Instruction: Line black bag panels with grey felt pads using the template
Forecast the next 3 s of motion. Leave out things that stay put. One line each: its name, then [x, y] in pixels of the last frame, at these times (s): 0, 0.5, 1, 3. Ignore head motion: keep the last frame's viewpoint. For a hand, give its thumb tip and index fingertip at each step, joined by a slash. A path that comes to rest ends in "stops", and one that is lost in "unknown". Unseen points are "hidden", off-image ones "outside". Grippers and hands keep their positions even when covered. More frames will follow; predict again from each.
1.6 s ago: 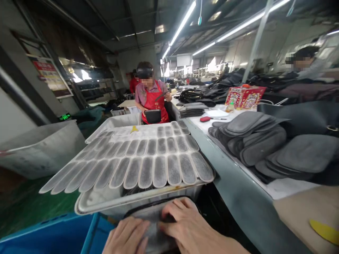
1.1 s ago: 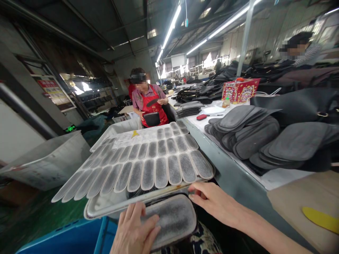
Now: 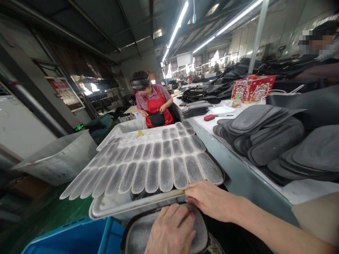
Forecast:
black bag with grey felt base pad: [165, 231] [164, 232] [163, 234] [157, 236]
left hand: [191, 227]/[195, 218] [193, 229]/[197, 224] [196, 244]/[198, 222] [165, 220]/[172, 216]
right hand: [190, 198]/[193, 207] [190, 197]/[191, 204] [203, 225]/[213, 242] unknown

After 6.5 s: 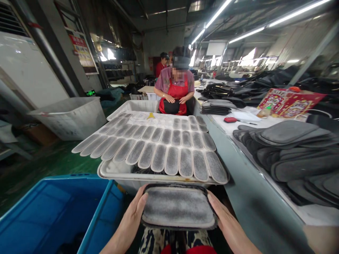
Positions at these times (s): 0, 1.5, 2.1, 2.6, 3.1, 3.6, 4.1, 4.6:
black bag with grey felt base pad: [179, 207] [181, 202] [183, 201] [182, 203] [169, 201] [166, 201] [163, 201] [170, 201]
left hand: [145, 192]/[149, 184] [173, 209]/[158, 177] [174, 208]/[157, 174] [174, 212]/[154, 175] [168, 217]/[150, 177] [157, 218]/[143, 186] [154, 216]/[144, 182] [154, 212]/[144, 182]
right hand: [213, 194]/[202, 189] [194, 212]/[211, 193] [205, 211]/[209, 191] [197, 210]/[204, 187] [180, 226]/[177, 176] [170, 224]/[169, 177] [165, 225]/[163, 173] [178, 225]/[170, 177]

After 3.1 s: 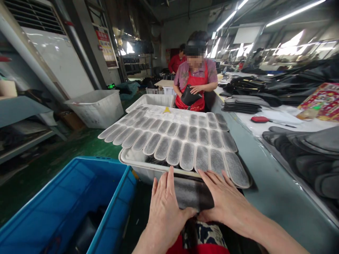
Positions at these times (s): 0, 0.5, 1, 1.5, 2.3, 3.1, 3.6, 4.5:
black bag with grey felt base pad: [190, 194] [187, 194] [183, 192] [190, 194] [198, 197] [193, 200] [192, 201] [197, 200]
left hand: [189, 208]/[171, 168] [180, 207]/[163, 175] [177, 204]/[165, 172] [176, 200]/[165, 173] [174, 175]/[185, 175] [174, 184]/[182, 186] [189, 173]/[181, 186] [189, 176]/[187, 182]
right hand: [201, 219]/[198, 172] [190, 215]/[188, 171] [185, 215]/[182, 166] [199, 218]/[190, 171] [203, 177]/[197, 185] [204, 187]/[194, 188] [201, 189]/[192, 184] [207, 180]/[200, 185]

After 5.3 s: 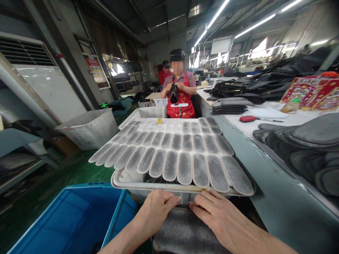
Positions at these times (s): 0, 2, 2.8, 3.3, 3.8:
black bag with grey felt base pad: [186, 231] [200, 238] [199, 235] [199, 232] [198, 236]
left hand: [180, 197]/[168, 212] [196, 218]/[195, 223] [199, 211]/[188, 215] [208, 212]/[198, 216] [210, 218]/[212, 217]
right hand: [198, 212]/[190, 210] [211, 218]/[220, 223] [213, 211]/[228, 217] [209, 214]/[220, 213] [221, 217]/[228, 222]

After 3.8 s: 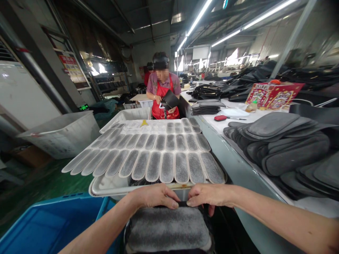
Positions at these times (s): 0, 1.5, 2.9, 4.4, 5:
black bag with grey felt base pad: [168, 228] [164, 223] [172, 245] hidden [173, 226]
left hand: [178, 210]/[182, 209] [144, 207]/[138, 216] [156, 225]/[158, 224] unknown
right hand: [189, 207]/[195, 210] [147, 209]/[159, 212] [163, 214]/[168, 213] outside/[264, 227] unknown

